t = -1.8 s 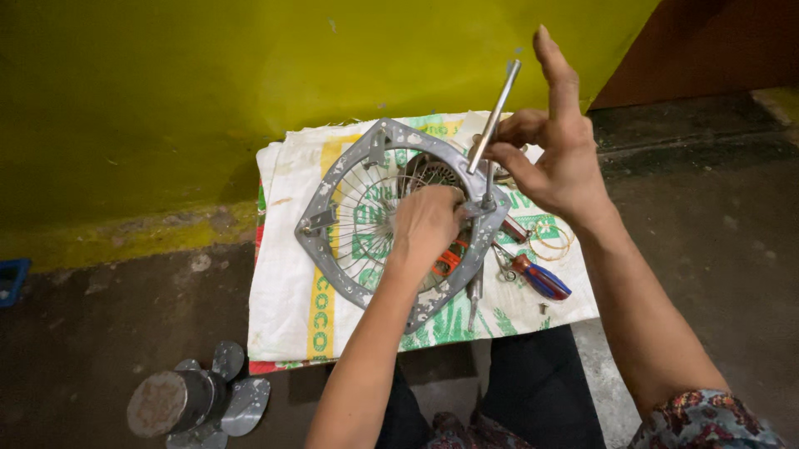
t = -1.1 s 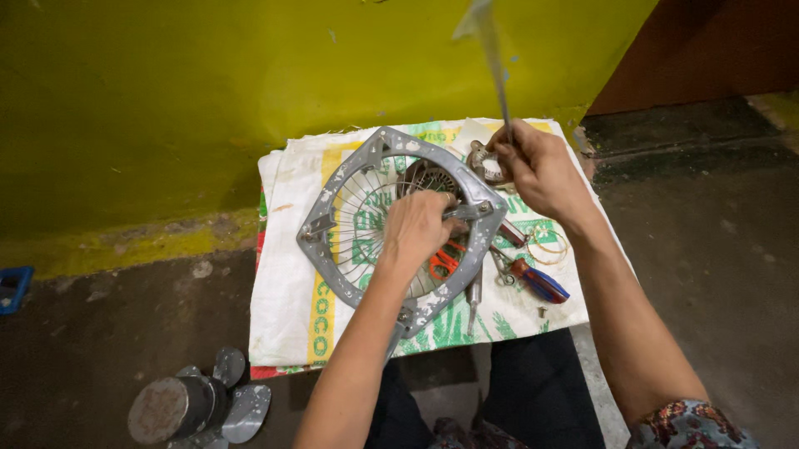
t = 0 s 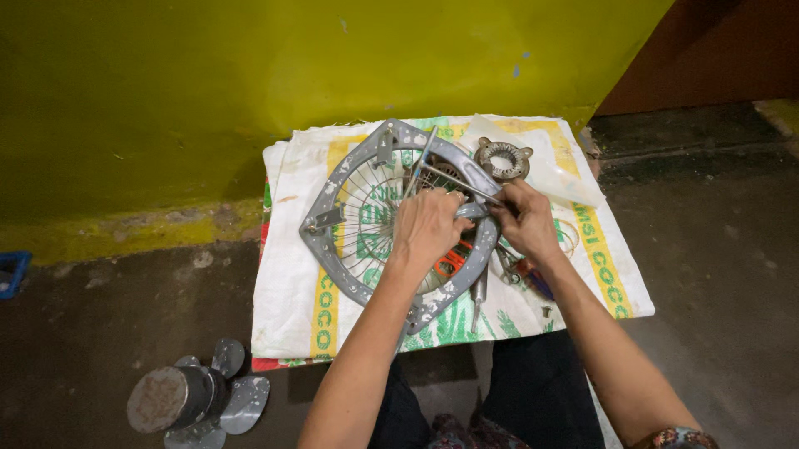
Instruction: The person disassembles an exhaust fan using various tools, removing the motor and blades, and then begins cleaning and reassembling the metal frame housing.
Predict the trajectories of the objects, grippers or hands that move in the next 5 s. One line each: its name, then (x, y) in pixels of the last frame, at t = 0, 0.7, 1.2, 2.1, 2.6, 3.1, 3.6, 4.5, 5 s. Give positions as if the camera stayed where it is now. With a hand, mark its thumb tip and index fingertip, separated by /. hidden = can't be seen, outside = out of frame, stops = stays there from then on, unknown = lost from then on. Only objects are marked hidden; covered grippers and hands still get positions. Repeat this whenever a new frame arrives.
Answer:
grey metal fan frame with wire grille: (399, 226) (395, 220) (395, 225) (402, 226) (401, 224) (405, 221) (391, 233) stops
metal T-handle socket wrench: (459, 183) (459, 175) (454, 182) (457, 188) (459, 180) (455, 181) (428, 165) (445, 160) (454, 158)
left hand: (470, 223)/(454, 211) (452, 214)/(436, 198) (448, 213)/(436, 197) (451, 214)/(437, 200) (457, 222)/(438, 195) (366, 188)/(326, 177) (331, 188)/(336, 205) (456, 201)/(452, 189) (460, 201)/(454, 187)
right hand: (496, 208)/(500, 204) (493, 205)/(496, 200) (490, 207)/(495, 204) (492, 211)/(496, 203) (496, 208)/(500, 202) (491, 205)/(500, 198) (466, 181)/(475, 176) (475, 189)/(479, 166) (478, 188)/(478, 175)

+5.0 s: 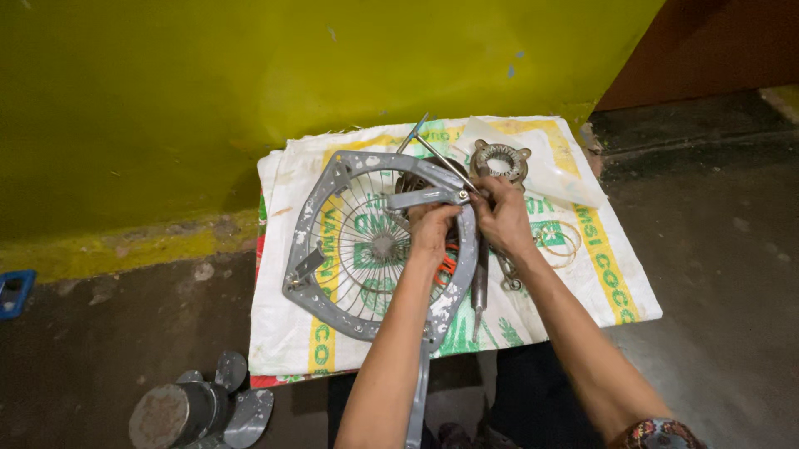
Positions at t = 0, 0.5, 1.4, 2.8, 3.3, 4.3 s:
metal T-handle socket wrench: (449, 166) (435, 182) (438, 181) (435, 190) (437, 197) (506, 115)
left hand: (458, 208)/(452, 195) (465, 213)/(450, 192) (448, 195)/(448, 192) (460, 205)/(451, 192) stops
right hand: (475, 196)/(475, 182) (474, 204)/(470, 193) (463, 209)/(465, 195) (467, 207)/(474, 198) (470, 209)/(474, 197) (485, 153)/(480, 156)

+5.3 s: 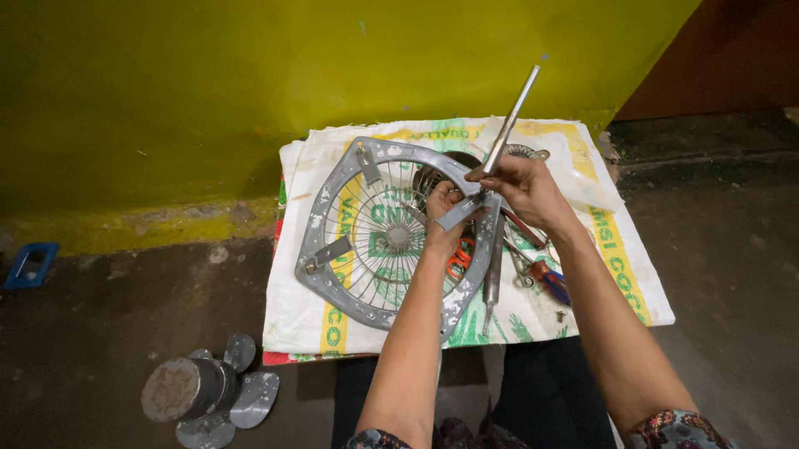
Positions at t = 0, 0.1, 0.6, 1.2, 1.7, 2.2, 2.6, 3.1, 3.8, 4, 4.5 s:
metal T-handle socket wrench: (498, 147) (500, 148) (492, 141) (538, 160) (531, 129) (495, 171) (499, 171) (506, 176) (524, 174) (513, 151) (486, 146)
left hand: (477, 194)/(469, 183) (478, 194)/(470, 183) (475, 195)/(468, 185) (475, 197)/(469, 186) (474, 196)/(467, 186) (473, 197)/(465, 186) (474, 196)/(465, 188) (474, 197)/(467, 186) (475, 198)/(467, 185) (474, 199)/(468, 187) (470, 177)/(473, 181)
right hand: (484, 183)/(475, 178) (488, 184)/(480, 182) (490, 187)/(488, 180) (491, 196)/(485, 190) (482, 187)/(493, 184) (470, 187)/(488, 187) (463, 186)/(484, 179) (475, 191)/(485, 191) (483, 201)/(483, 190) (477, 196)/(485, 190) (479, 189)/(488, 182)

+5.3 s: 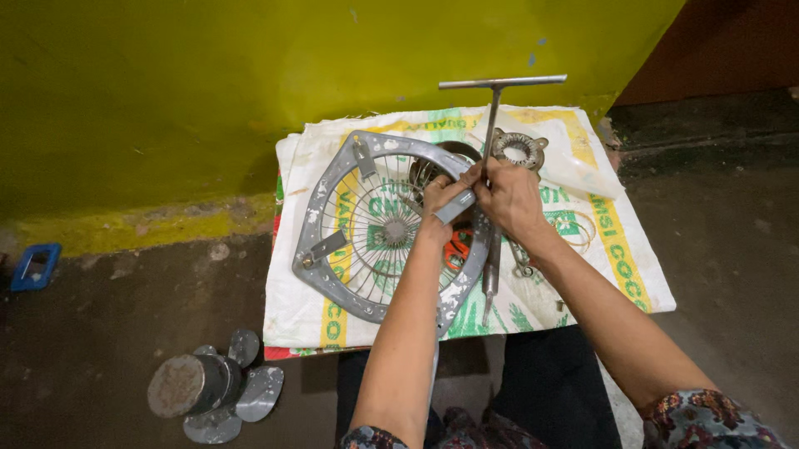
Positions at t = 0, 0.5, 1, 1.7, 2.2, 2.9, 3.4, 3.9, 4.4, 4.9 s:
metal T-handle socket wrench: (489, 131) (495, 133) (479, 131) (490, 126) (503, 124) (483, 119) (482, 124) (490, 119) (484, 112) (510, 108)
left hand: (474, 170)/(469, 179) (470, 171)/(473, 180) (476, 178)/(472, 175) (482, 180)/(479, 175) (483, 186)/(473, 177) (480, 182)/(474, 175) (486, 184)/(478, 176) (479, 183)/(474, 177) stops
right hand: (478, 181)/(476, 171) (476, 177)/(481, 173) (475, 183)/(480, 177) (550, 90)/(483, 33) (501, 80)/(476, 87) (472, 83)/(469, 54) (472, 73)/(477, 49) (477, 74)/(487, 64) (488, 93)/(466, 47) (480, 63)/(509, 54)

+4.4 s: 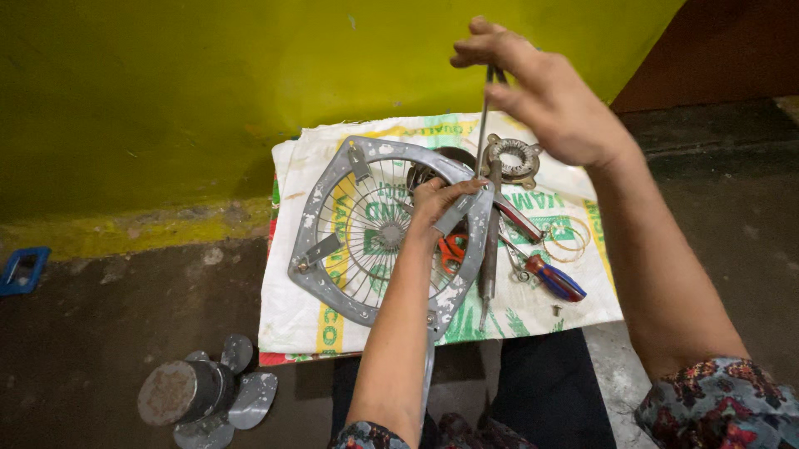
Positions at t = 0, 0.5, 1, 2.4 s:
metal T-handle socket wrench: (484, 115) (510, 111) (486, 127) (540, 121)
right hand: (488, 96)/(466, 50) (480, 66)/(509, 57) (486, 71)/(463, 69) (558, 63)/(562, 56)

